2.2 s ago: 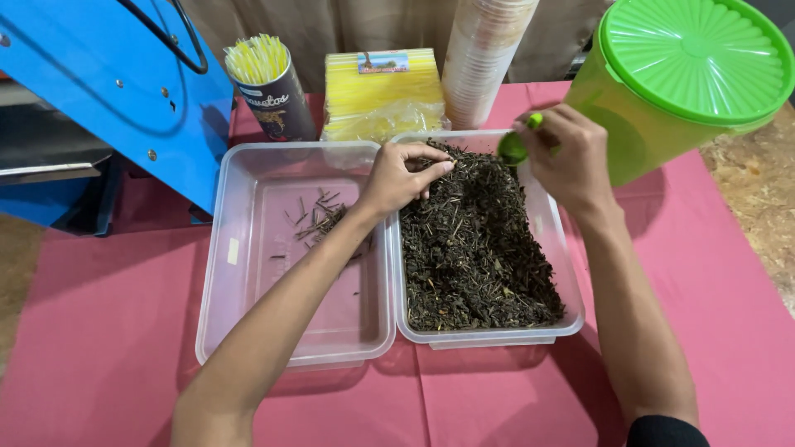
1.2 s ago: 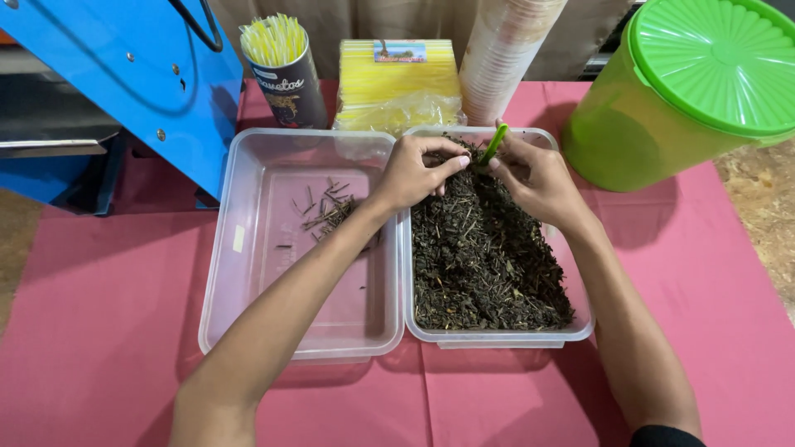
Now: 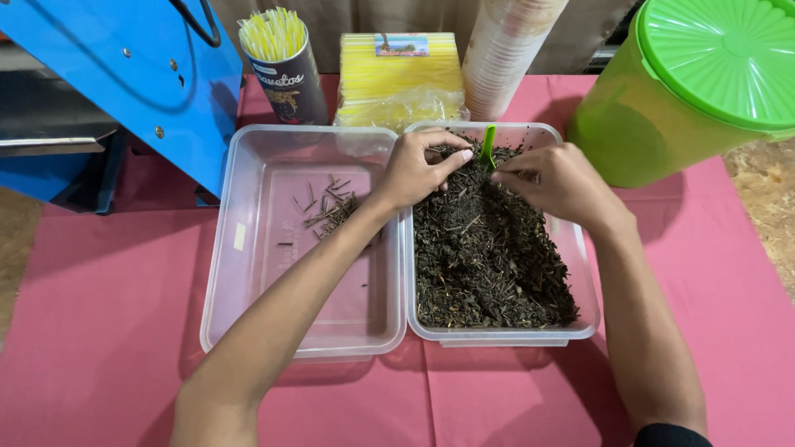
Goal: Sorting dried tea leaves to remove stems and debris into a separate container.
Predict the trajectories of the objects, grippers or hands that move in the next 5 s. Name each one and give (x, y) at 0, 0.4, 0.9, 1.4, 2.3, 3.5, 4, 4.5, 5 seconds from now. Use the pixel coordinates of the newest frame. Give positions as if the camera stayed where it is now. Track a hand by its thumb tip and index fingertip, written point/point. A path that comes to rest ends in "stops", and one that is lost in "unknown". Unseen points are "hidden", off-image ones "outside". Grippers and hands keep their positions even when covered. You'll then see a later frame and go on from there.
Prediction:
green plastic scoop: (487, 149) (487, 149) (509, 159) (505, 142) (489, 148) stops
left hand: (466, 155)/(472, 143) (464, 155)/(470, 145) (446, 138)/(450, 131) (468, 159)/(479, 153) (457, 153)/(462, 146) (459, 156)/(462, 146) stops
right hand: (496, 183)/(497, 174) (511, 171)/(499, 132) (511, 156)/(508, 146) (518, 145)/(511, 138) (512, 158)/(522, 150) (521, 181)/(519, 173) (518, 183)/(512, 174) (534, 169)/(530, 161) (509, 187)/(506, 170)

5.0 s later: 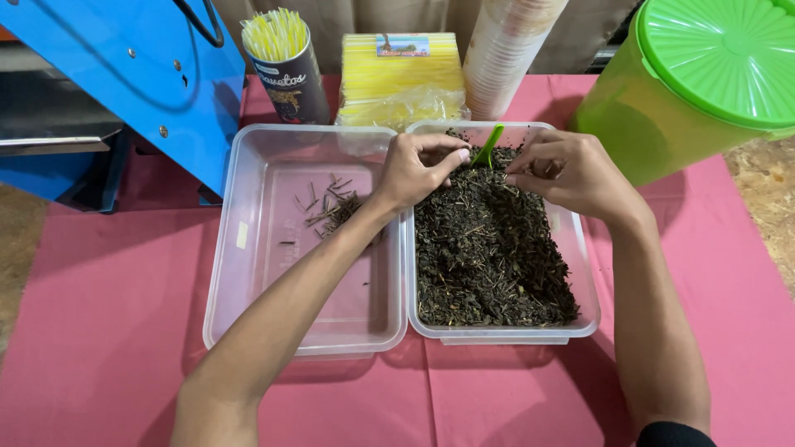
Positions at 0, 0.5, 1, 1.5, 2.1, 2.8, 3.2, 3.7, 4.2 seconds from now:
green plastic scoop: (488, 148) (488, 148) (488, 148) (488, 148) (488, 148) (488, 148) (488, 148) (491, 149) (506, 144)
left hand: (462, 155)/(468, 146) (466, 163)/(470, 150) (469, 168)/(476, 157) (471, 173)/(480, 161) (471, 177)/(482, 166) (469, 170)/(480, 163) (467, 165)/(477, 161) (466, 160)/(473, 156) (454, 144)/(457, 139)
right hand: (509, 185)/(506, 168) (493, 184)/(489, 173) (487, 175)/(481, 166) (482, 173)/(480, 162) (481, 174)/(477, 174) (484, 172)/(480, 175) (483, 170)/(484, 155) (486, 167)/(489, 148) (507, 140)/(504, 138)

